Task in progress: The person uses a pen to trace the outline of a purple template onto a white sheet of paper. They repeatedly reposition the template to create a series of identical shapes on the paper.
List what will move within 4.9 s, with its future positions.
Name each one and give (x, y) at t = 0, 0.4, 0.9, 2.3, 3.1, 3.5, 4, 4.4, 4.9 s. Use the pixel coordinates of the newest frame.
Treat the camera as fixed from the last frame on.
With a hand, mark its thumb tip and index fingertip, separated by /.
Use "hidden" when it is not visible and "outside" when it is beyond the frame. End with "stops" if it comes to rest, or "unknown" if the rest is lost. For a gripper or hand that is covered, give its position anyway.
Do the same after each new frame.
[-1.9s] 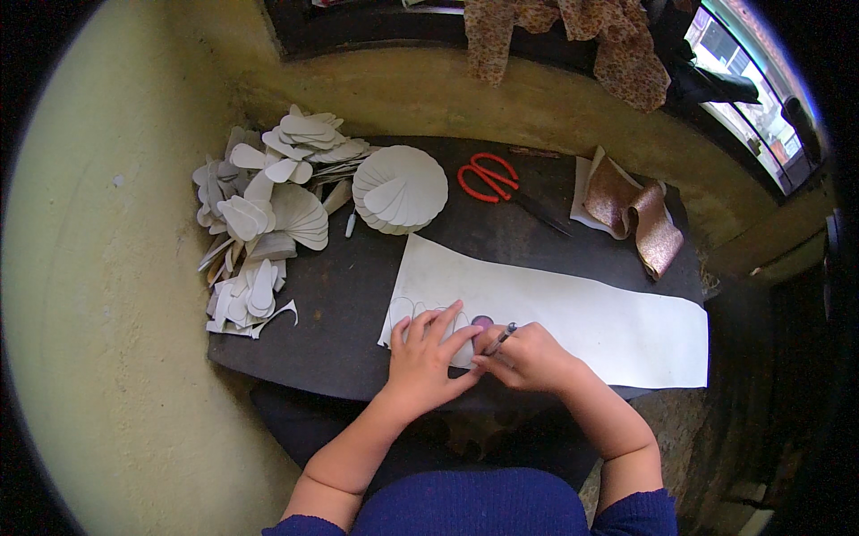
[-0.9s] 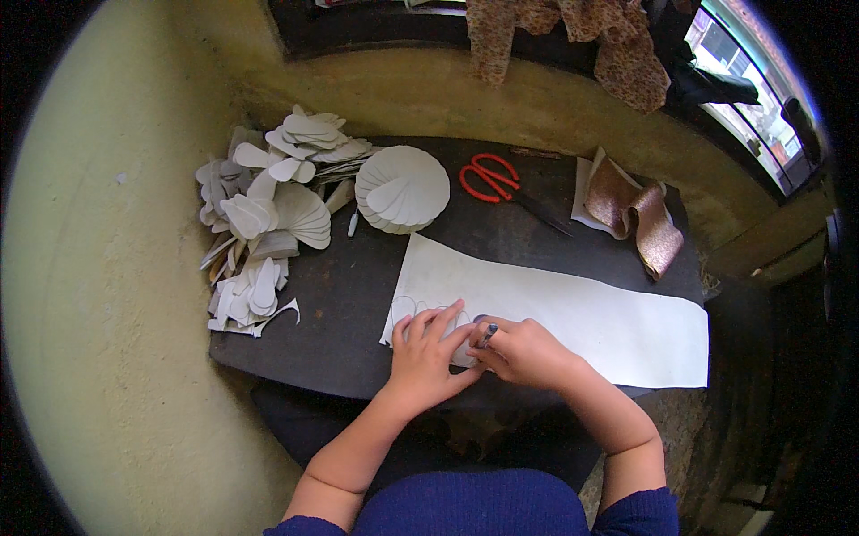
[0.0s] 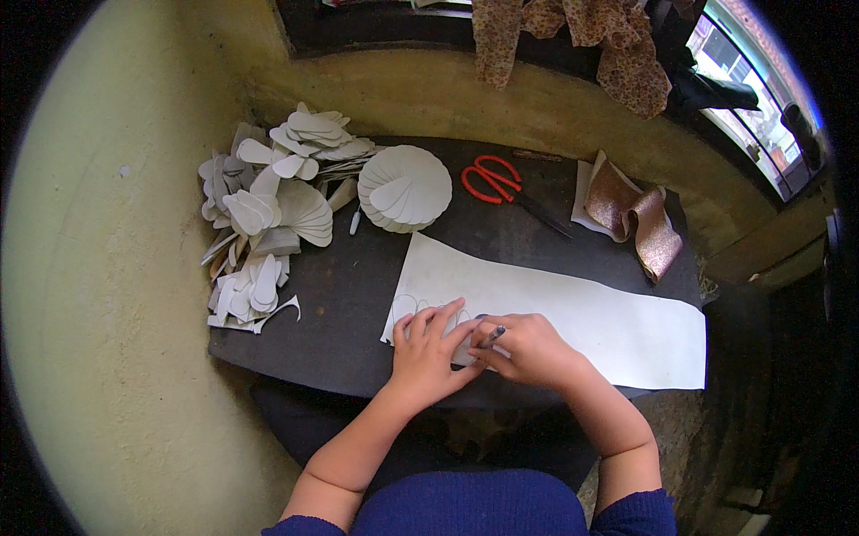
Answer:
black and clear pen: (491, 338) (493, 323) (499, 327) (499, 311) (496, 311) (497, 309) (500, 308) (505, 307) (515, 301)
left hand: (479, 365)/(474, 324) (481, 364)/(472, 322) (479, 366)/(474, 320) (480, 365)/(469, 320) (479, 364)/(464, 302) stops
right hand: (478, 354)/(484, 344) (477, 344)/(481, 335) (479, 345)/(485, 339) (478, 336)/(482, 324) (472, 331)/(481, 322) (473, 327)/(482, 320) (473, 326)/(482, 317) (474, 324)/(483, 316) (485, 316)/(490, 310)

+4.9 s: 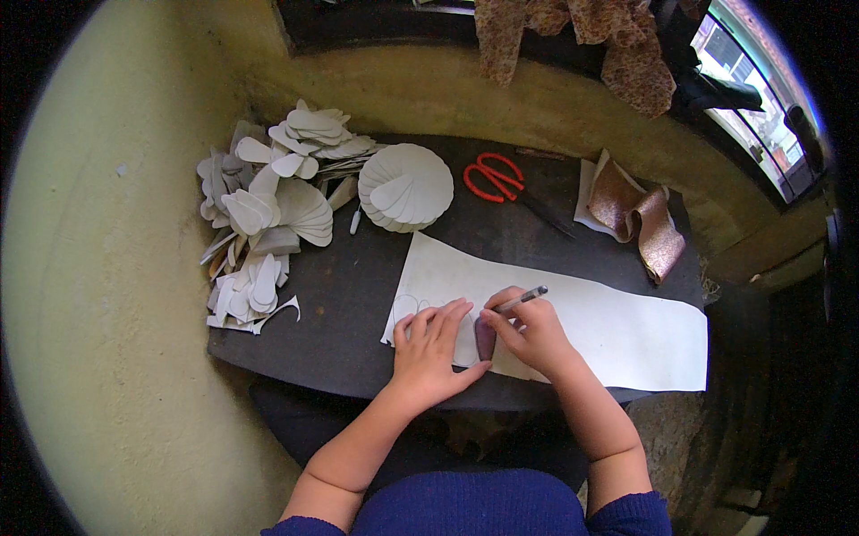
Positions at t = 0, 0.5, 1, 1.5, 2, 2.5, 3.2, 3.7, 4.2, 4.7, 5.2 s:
purple teardrop template: (485, 339) (483, 339) (474, 342) (480, 346) (499, 339) (505, 343) (503, 347) stops
black and clear pen: (517, 301) (516, 320) (513, 324) (501, 342) (531, 349) (534, 365) (533, 358) (531, 361) (532, 362) (526, 362) (525, 366)
left hand: (484, 368)/(466, 304) (482, 371)/(473, 319) (465, 367)/(479, 327) (471, 364)/(477, 334) (465, 360)/(471, 331) (481, 380)/(488, 340) (484, 381)/(491, 346) stops
right hand: (486, 316)/(492, 311) (497, 312)/(492, 298) (492, 324)/(487, 306) (486, 361)/(480, 328) (508, 351)/(512, 337) (508, 360)/(517, 350) (516, 375)/(517, 342) (514, 376)/(514, 345) (514, 377)/(514, 346) (508, 371)/(511, 346) (512, 366)/(515, 350)

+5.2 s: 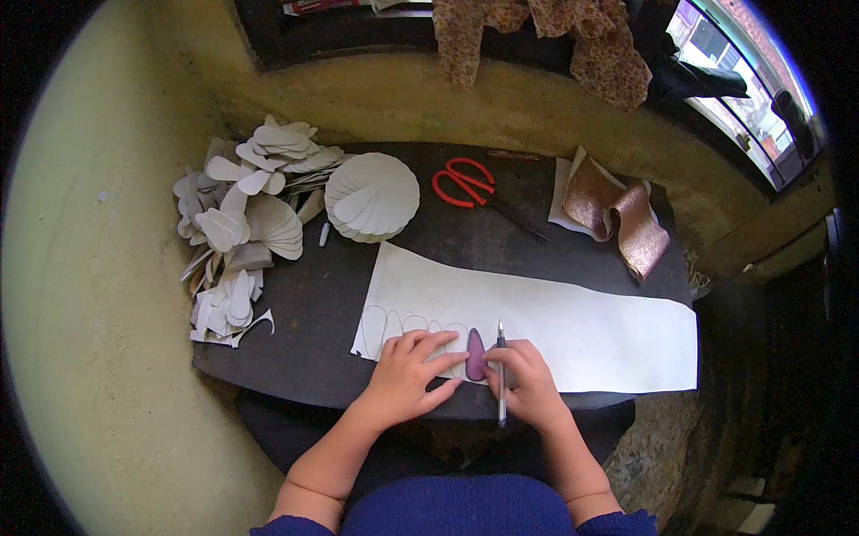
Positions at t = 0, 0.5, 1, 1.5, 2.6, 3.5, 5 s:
black and clear pen: (501, 373) (501, 375) (501, 375) (500, 376) (500, 377) (501, 374) (513, 303)
right hand: (488, 373)/(489, 357) (487, 377)/(489, 360) (485, 378)/(488, 358) (483, 376)/(487, 358) (484, 379)/(487, 359) (487, 374)/(487, 355) (480, 320)/(485, 317)

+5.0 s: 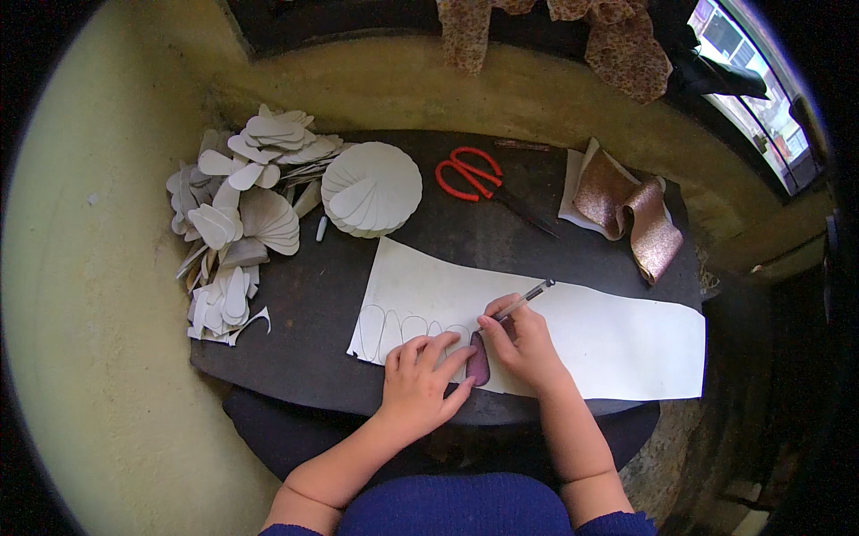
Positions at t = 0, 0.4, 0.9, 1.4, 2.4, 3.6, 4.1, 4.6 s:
black and clear pen: (518, 304) (518, 305) (518, 308) (515, 309) (516, 308) (517, 319) (517, 325) (518, 329)
right hand: (483, 320)/(488, 318) (482, 321)/(488, 317) (482, 323)/(488, 319) (482, 325)/(486, 322) (482, 323)/(489, 316) (483, 332)/(490, 326) (486, 336)/(494, 331) (487, 339)/(492, 334)

